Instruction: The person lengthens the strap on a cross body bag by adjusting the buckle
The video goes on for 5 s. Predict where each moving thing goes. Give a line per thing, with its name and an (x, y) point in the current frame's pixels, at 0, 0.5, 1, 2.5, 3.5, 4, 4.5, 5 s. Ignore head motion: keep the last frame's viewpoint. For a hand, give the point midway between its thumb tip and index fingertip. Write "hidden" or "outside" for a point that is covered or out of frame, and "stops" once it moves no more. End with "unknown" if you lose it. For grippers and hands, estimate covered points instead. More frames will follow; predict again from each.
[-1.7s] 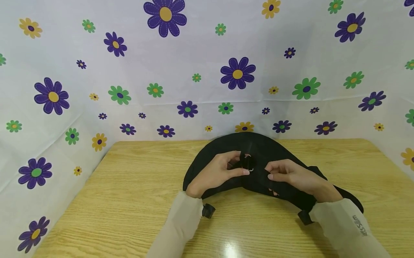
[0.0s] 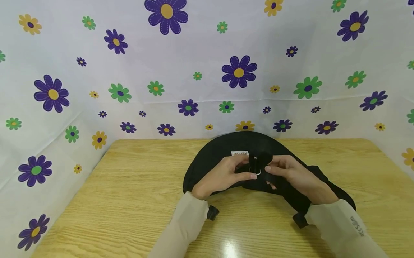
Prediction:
left hand: (256, 167) (253, 164) (256, 167) (254, 167) (254, 171) (255, 172) (248, 170) (242, 170)
right hand: (263, 169) (263, 169) (263, 164) (259, 165) (253, 172) (257, 170) (263, 168) (271, 170)

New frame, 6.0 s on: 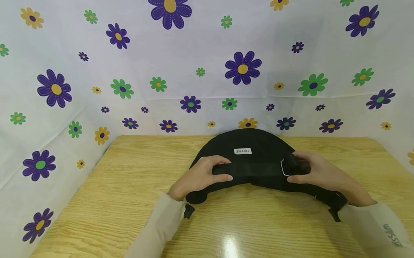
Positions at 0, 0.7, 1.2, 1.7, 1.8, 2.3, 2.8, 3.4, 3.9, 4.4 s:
left hand: (232, 169) (222, 169) (216, 172) (208, 173) (207, 173) (208, 177) (213, 179) (242, 174) (266, 194) (269, 200)
right hand: (285, 169) (293, 170) (297, 176) (304, 178) (306, 179) (307, 180) (311, 183) (335, 180) (340, 192) (336, 197)

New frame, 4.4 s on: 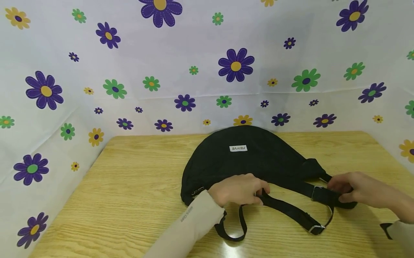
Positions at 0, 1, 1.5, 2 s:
left hand: (264, 197) (233, 192) (221, 190) (208, 190)

